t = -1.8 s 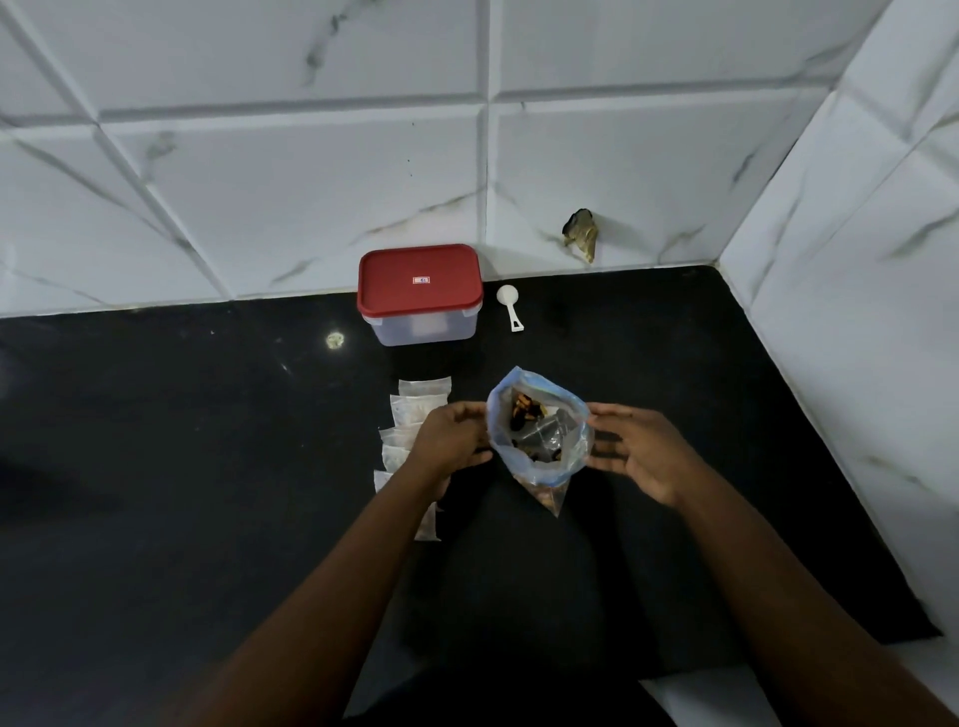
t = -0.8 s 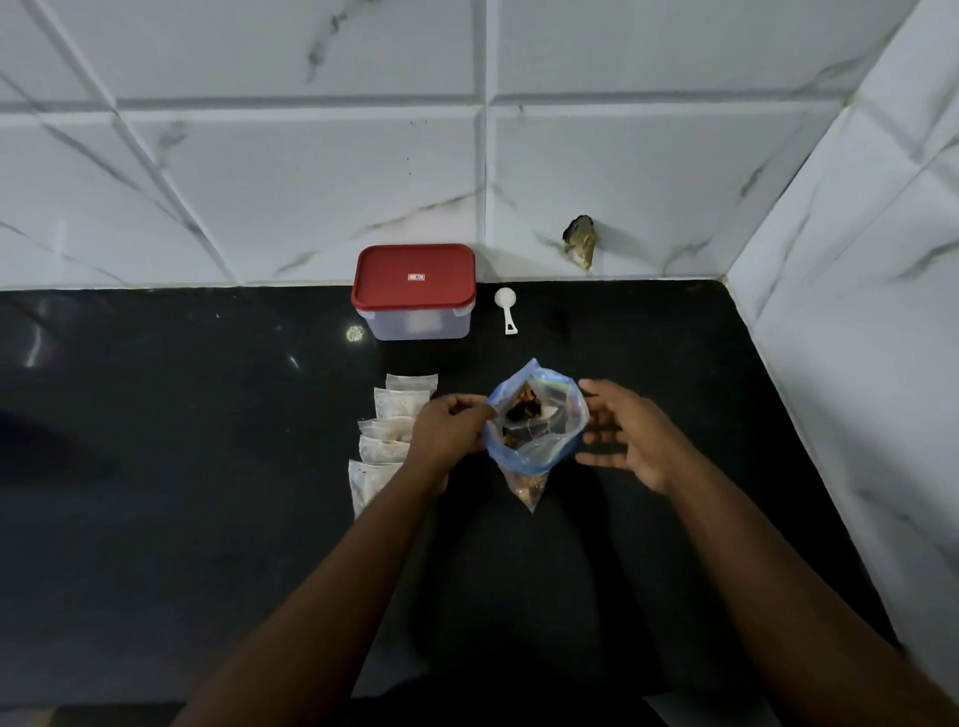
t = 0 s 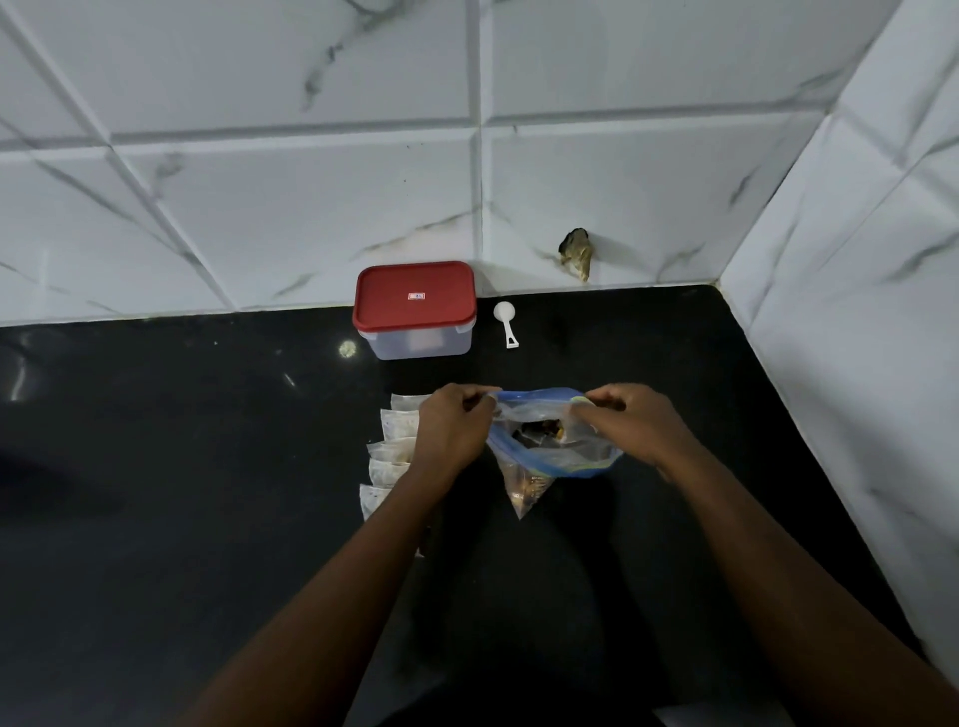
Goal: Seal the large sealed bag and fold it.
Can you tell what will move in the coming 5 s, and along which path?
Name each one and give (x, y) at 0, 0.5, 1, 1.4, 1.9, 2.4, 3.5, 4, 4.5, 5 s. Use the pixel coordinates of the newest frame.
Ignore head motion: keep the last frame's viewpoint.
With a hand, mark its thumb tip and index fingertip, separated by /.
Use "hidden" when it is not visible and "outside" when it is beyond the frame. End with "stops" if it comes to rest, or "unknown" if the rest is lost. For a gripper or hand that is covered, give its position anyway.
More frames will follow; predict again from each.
large clear zip bag with blue seal: (545, 442) (547, 429) (563, 413) (555, 418) (545, 413) (528, 422) (547, 401) (550, 415) (561, 427) (562, 420)
left hand: (487, 394)/(499, 389) (519, 413)/(484, 372) (505, 390)/(505, 392) (476, 372)/(479, 376) (474, 365)/(477, 364) (474, 374)/(486, 367) (498, 418)/(504, 411) (502, 390)/(503, 348) (608, 406)/(610, 362) (638, 380)/(633, 373)
right hand: (567, 403)/(577, 407) (565, 385)/(572, 398) (635, 390)/(636, 394) (626, 386)/(625, 388) (599, 376)/(614, 366) (490, 386)/(493, 367) (528, 331)/(527, 338) (549, 354)/(548, 330) (629, 436)/(630, 383) (642, 392)/(663, 358)

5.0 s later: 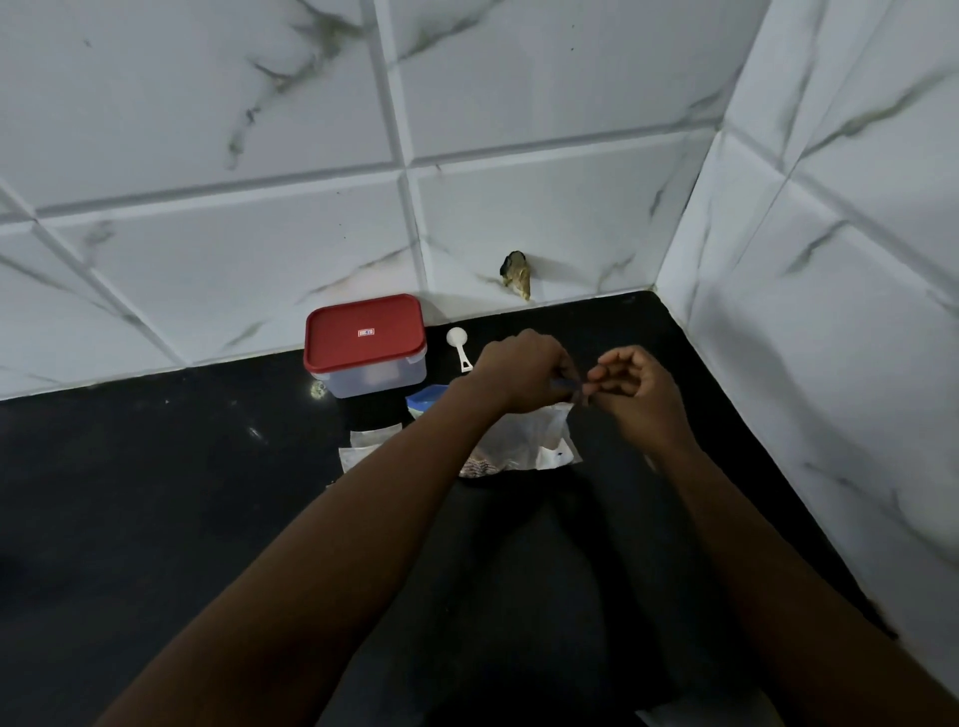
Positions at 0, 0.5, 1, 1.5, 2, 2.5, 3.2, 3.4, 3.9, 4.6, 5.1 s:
large clear zip bag with blue seal: (512, 436) (499, 427) (502, 427) (506, 424) (513, 426) (511, 428) (508, 426) (509, 421) (515, 394) (514, 448) (527, 489)
left hand: (578, 389)/(573, 383) (549, 372)/(550, 366) (550, 378)/(555, 363) (495, 406)/(502, 390) (494, 388)/(500, 380) (507, 401)/(504, 381) (492, 395)/(494, 380) (467, 398)/(469, 384) (455, 384)/(461, 372) (458, 493)/(460, 484) (468, 561)/(477, 554)
right hand: (584, 400)/(598, 366) (568, 443)/(563, 436) (557, 407)/(558, 380) (561, 387)/(559, 372) (565, 399)/(561, 371) (553, 383)/(549, 376) (533, 393)/(523, 379) (538, 381)/(527, 373) (561, 377)/(549, 368) (567, 491)/(556, 479) (584, 554)/(577, 544)

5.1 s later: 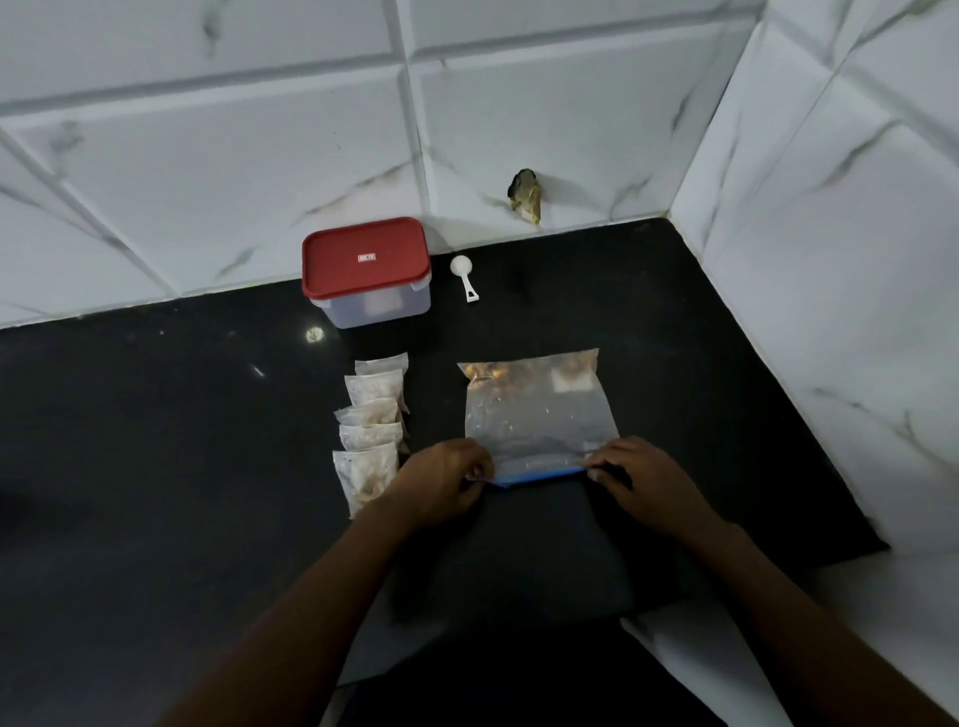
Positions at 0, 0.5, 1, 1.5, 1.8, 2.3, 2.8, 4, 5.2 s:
large clear zip bag with blue seal: (536, 415) (536, 415) (538, 414) (537, 411) (538, 411) (538, 410) (537, 410) (536, 403) (536, 394)
left hand: (478, 484)/(487, 477) (491, 470)/(485, 444) (505, 483)/(514, 460) (502, 470)/(512, 449) (503, 464)/(508, 426) (507, 463)/(512, 427) (501, 454)/(503, 416) (509, 467)/(512, 428) (499, 430)/(505, 397)
right hand: (592, 476)/(585, 467) (597, 462)/(597, 449) (596, 478)/(589, 456) (597, 451)/(590, 453) (597, 445)/(591, 445) (591, 435)/(584, 420) (591, 434)/(586, 429) (578, 442)/(575, 406) (587, 416)/(577, 396)

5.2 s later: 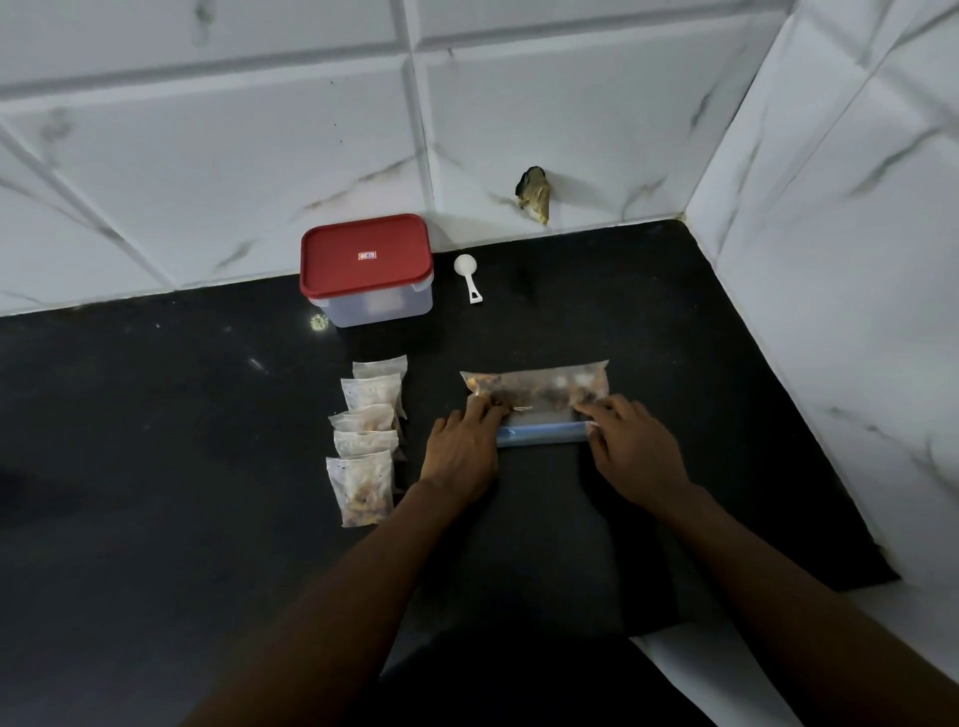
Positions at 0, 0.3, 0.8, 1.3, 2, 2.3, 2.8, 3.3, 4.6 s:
large clear zip bag with blue seal: (538, 403) (538, 402) (539, 400) (536, 393) (536, 386) (534, 391) (540, 426) stops
left hand: (498, 440)/(505, 405) (494, 432)/(501, 407) (500, 446)/(515, 420) (493, 419)/(499, 402) (495, 418)/(504, 397) (494, 391)/(499, 365) (504, 423)/(516, 393) (526, 463)/(518, 396) (512, 449)/(521, 397)
right hand: (589, 428)/(581, 407) (599, 424)/(593, 415) (592, 435)/(592, 423) (594, 409)/(591, 405) (587, 409)/(578, 396) (587, 385)/(578, 382) (588, 425)/(579, 419) (531, 470)/(566, 413) (543, 461)/(559, 410)

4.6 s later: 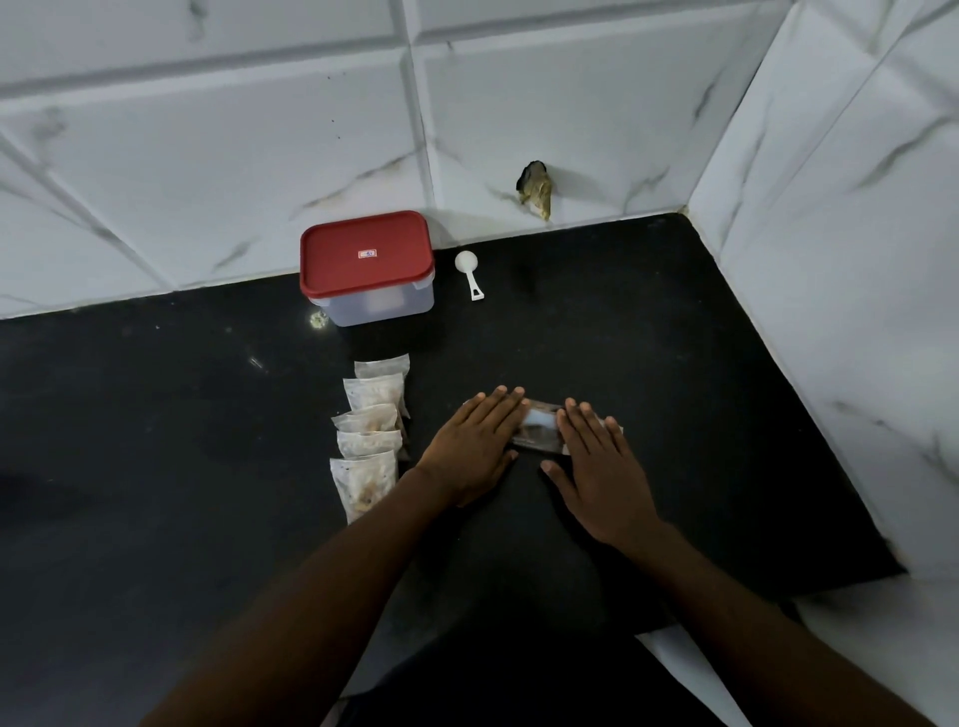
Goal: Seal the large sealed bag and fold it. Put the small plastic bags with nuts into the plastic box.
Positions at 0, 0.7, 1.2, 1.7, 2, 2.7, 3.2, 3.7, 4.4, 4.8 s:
large clear zip bag with blue seal: (538, 426) (543, 410) (550, 380) (568, 390) (567, 391) (642, 374) (636, 371) (642, 361) stops
left hand: (517, 447)/(525, 395) (502, 404)/(511, 389) (524, 397)/(538, 402) (564, 423)/(566, 414) (539, 390)/(530, 376) (638, 387)/(636, 364) (633, 390)/(626, 345) (571, 368)/(563, 330) (368, 316)/(348, 290) (323, 275)/(300, 274)
right hand: (547, 460)/(563, 407) (591, 408)/(591, 387) (597, 342)/(616, 336) (578, 388)/(586, 360) (575, 385)/(583, 365) (657, 370)/(657, 351) (637, 394)/(645, 354) (582, 374)/(589, 333) (428, 315)/(444, 268) (403, 260)/(430, 239)

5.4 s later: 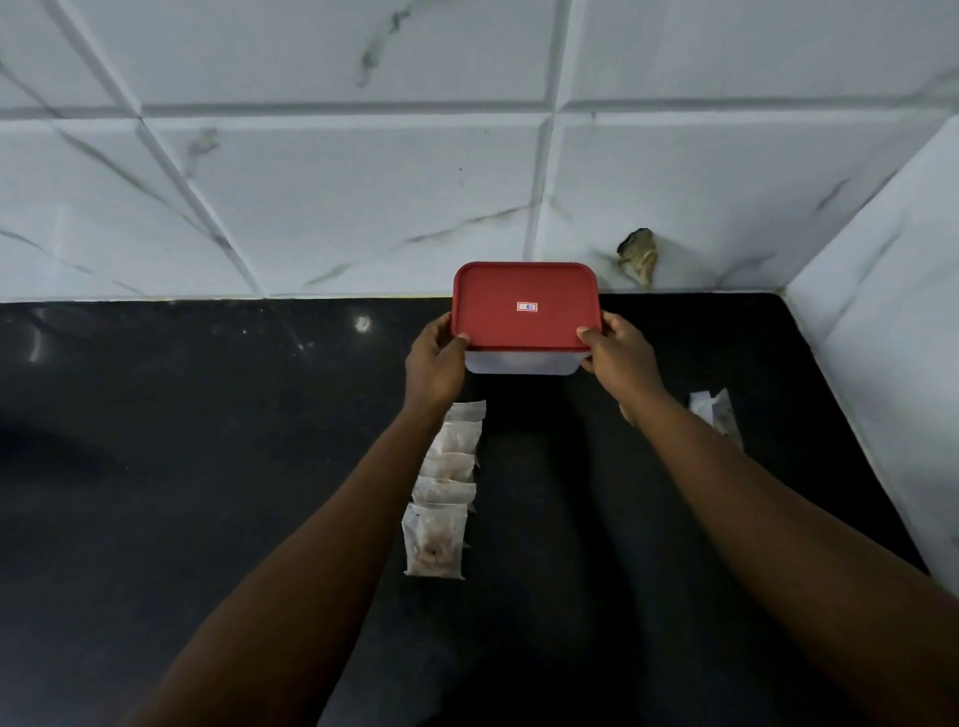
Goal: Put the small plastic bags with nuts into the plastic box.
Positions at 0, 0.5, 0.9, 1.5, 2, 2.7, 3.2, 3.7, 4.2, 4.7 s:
red plastic lid: (526, 306) (618, 400) (624, 439) (633, 452) (632, 448) (635, 448) (633, 447) (628, 438) (628, 434) (623, 425)
clear plastic box: (524, 355) (606, 450) (611, 487) (588, 495) (622, 485) (605, 497) (623, 500) (606, 492) (594, 482) (610, 473)
left hand: (460, 334)/(454, 316) (556, 429)/(541, 403) (551, 469)/(539, 436) (580, 518)/(552, 448) (559, 511)/(547, 456) (558, 508)/(547, 459) (594, 498)/(581, 422) (691, 506)/(658, 381) (710, 493)/(662, 381) (705, 442)/(671, 380)
right hand: (580, 327)/(582, 313) (678, 428)/(682, 408) (682, 467)/(687, 442) (582, 499)/(596, 435) (554, 496)/(565, 442) (559, 483)/(568, 457) (662, 487)/(719, 402) (625, 510)/(671, 446) (709, 516)/(701, 505) (640, 504)/(675, 467)

